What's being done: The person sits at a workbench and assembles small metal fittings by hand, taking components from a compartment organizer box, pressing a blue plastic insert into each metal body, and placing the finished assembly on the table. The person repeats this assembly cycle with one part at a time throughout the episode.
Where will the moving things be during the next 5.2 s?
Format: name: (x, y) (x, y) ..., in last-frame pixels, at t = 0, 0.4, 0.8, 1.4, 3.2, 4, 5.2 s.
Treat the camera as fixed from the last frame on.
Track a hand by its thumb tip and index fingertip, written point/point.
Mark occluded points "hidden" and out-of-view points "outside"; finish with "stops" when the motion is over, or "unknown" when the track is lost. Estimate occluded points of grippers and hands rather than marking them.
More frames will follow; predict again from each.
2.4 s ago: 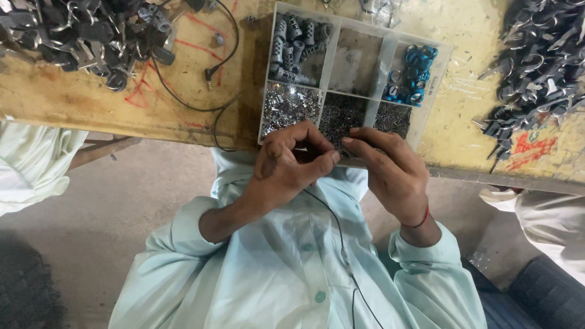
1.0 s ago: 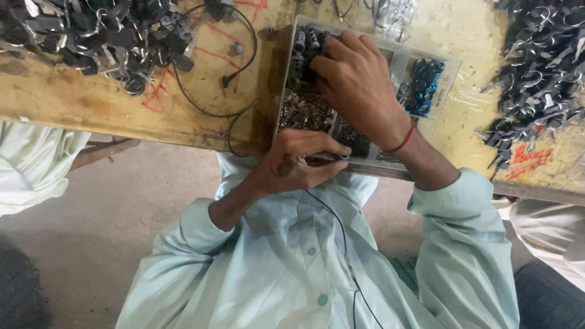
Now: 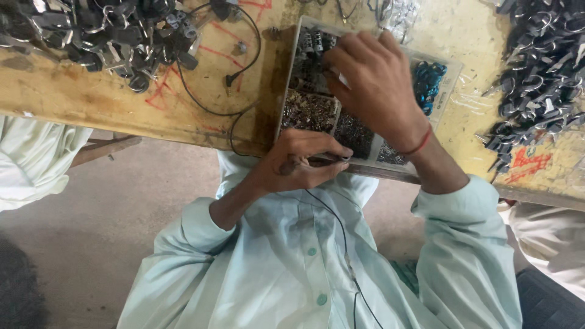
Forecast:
small metal lock body: (346, 159) (345, 159) (345, 158) (345, 159) (342, 158) (351, 144) (358, 159)
left hand: (343, 167)/(347, 154) (342, 168)/(347, 155) (342, 167)/(346, 154) (342, 168)/(346, 156) (339, 167)/(345, 154) (334, 154)/(347, 148) (343, 176)/(348, 168)
right hand: (334, 75)/(337, 67) (336, 88)/(325, 76) (329, 90)/(320, 84) (324, 94)/(320, 79) unknown

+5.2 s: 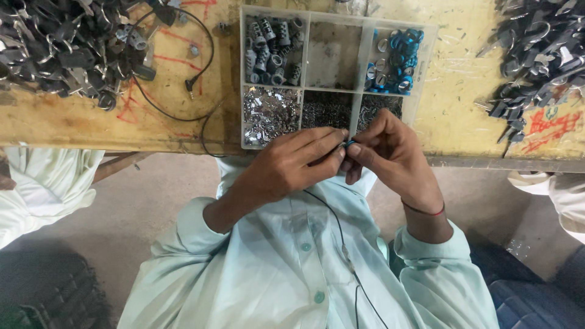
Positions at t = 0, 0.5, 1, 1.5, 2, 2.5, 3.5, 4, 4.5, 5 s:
small metal lock body: (345, 146) (330, 136) (360, 120) (381, 129) hidden hidden hidden hidden hidden hidden
blue cap insert: (349, 143) (335, 135) (362, 120) (389, 111) (422, 100) stops
left hand: (329, 166)/(332, 157) (328, 142)/(331, 124) (356, 129)/(364, 107) (377, 160)/(387, 132) (276, 130)/(274, 122) (277, 132)/(270, 127) (330, 143)/(335, 136) (328, 148)/(336, 138) (332, 156)/(335, 140) (331, 153)/(334, 145)
right hand: (355, 149)/(366, 143) (432, 102)/(423, 83) (462, 84)/(456, 68) (395, 147)/(386, 109) (364, 128)/(366, 119) (336, 131)/(338, 123) (352, 142)/(349, 141) (349, 145)/(346, 145) (350, 154)/(355, 147) (369, 142)/(374, 136)

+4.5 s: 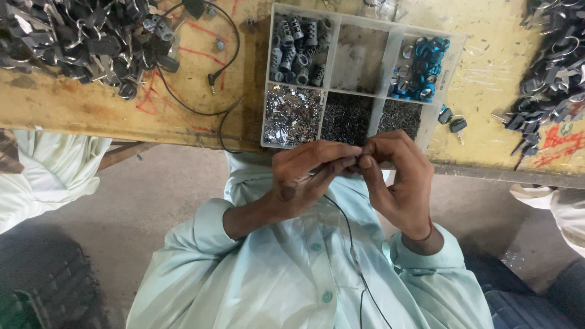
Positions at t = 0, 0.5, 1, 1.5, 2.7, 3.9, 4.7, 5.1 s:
small metal lock body: (359, 154) (350, 152) (355, 154) (357, 158) (339, 149) (356, 150) (361, 154) (349, 149)
blue cap insert: hidden hidden hidden hidden hidden hidden (367, 154) (353, 147)
left hand: (347, 159)/(352, 143) (345, 156)/(348, 148) (349, 158)/(352, 149) (347, 159)/(350, 152) (330, 151)/(336, 146) (347, 151)/(347, 137) (343, 165)/(355, 156) (343, 162)/(355, 141)
right hand: (364, 158)/(370, 151) (382, 147)/(388, 142) (383, 146)/(388, 138) (363, 161)/(368, 155) (345, 101)/(346, 80) (350, 148)/(352, 129) (375, 157)/(364, 146) (356, 149)/(365, 132)

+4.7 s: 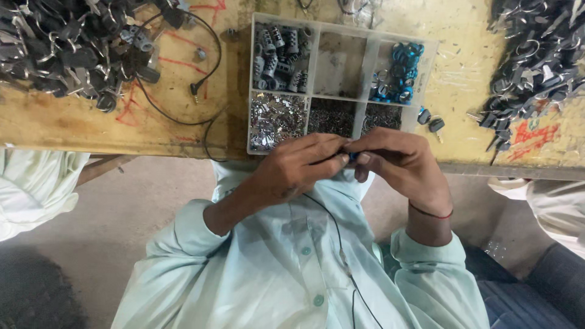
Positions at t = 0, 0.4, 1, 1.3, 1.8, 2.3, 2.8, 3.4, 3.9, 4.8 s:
black-headed keys on a ring: (432, 122) (432, 122) (440, 118) (360, 142) (380, 184) hidden hidden hidden hidden hidden
small metal lock body: (347, 157) (335, 153) (338, 156) (340, 151) hidden hidden hidden hidden hidden hidden
blue cap insert: (353, 156) (339, 150) (344, 155) hidden hidden hidden hidden hidden hidden hidden
small metal lock body: hidden hidden hidden hidden hidden hidden hidden (350, 117) (372, 118) (365, 114)
left hand: (330, 169)/(341, 159) (330, 165)/(340, 144) (339, 159)/(346, 143) (328, 159)/(338, 141) (348, 176)/(347, 167) (302, 130)/(303, 108) (300, 117)/(296, 108) (344, 127)/(345, 118) (360, 127)/(365, 118) (358, 126)/(361, 111)
right hand: (361, 159)/(350, 149) (342, 152)/(349, 135) (439, 130)/(455, 122) (348, 151)/(378, 142) (374, 190)/(367, 142) (353, 118)/(355, 109) (348, 116)/(351, 108) (372, 111)/(374, 110) (377, 117)/(365, 118) (375, 116)/(376, 114)

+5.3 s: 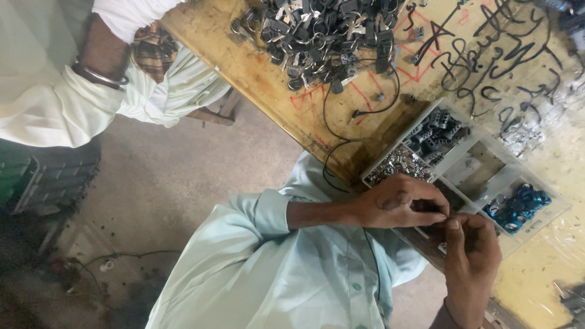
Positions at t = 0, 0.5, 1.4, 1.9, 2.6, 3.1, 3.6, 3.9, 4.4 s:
small metal lock body: (448, 217) (449, 216) (451, 221) (458, 224) (465, 221) (470, 225) (459, 226) (451, 220) (464, 226)
left hand: (441, 224)/(445, 212) (440, 222)/(445, 211) (441, 229)/(448, 216) (452, 229)/(454, 227) (453, 227)/(458, 219) (456, 227)/(464, 224) (450, 229)/(452, 224) (446, 226)/(449, 221) (456, 232)/(459, 224)
right hand: (454, 224)/(454, 222) (454, 221)/(453, 217) (457, 226)/(463, 227) (466, 228)/(460, 229) (471, 226)/(469, 227) (471, 229)/(458, 225) (465, 229)/(473, 224) (471, 244)/(478, 236) (492, 234)/(497, 236)

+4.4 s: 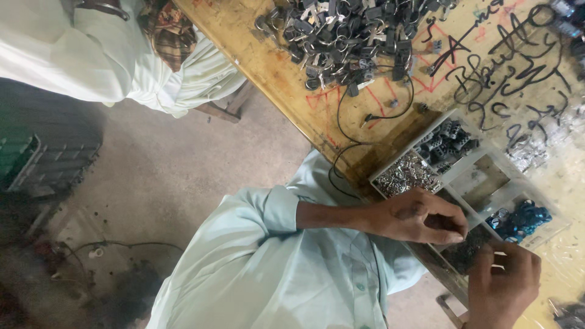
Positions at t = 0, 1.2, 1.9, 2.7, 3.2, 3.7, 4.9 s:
small metal lock body: (463, 238) (462, 245) (460, 248) (475, 236) (407, 206) (410, 220) (453, 254)
left hand: (456, 243)/(459, 236) (454, 251)/(453, 243) (455, 255)/(461, 251) (468, 233)/(476, 238) (405, 204)/(405, 204) (406, 217)/(409, 218) (447, 258)/(450, 255)
right hand: (488, 249)/(494, 252) (463, 254)/(461, 255) (472, 253)/(474, 257) (460, 257)/(468, 254) (475, 266)/(481, 268) (430, 231)/(436, 223) (483, 268)/(485, 267)

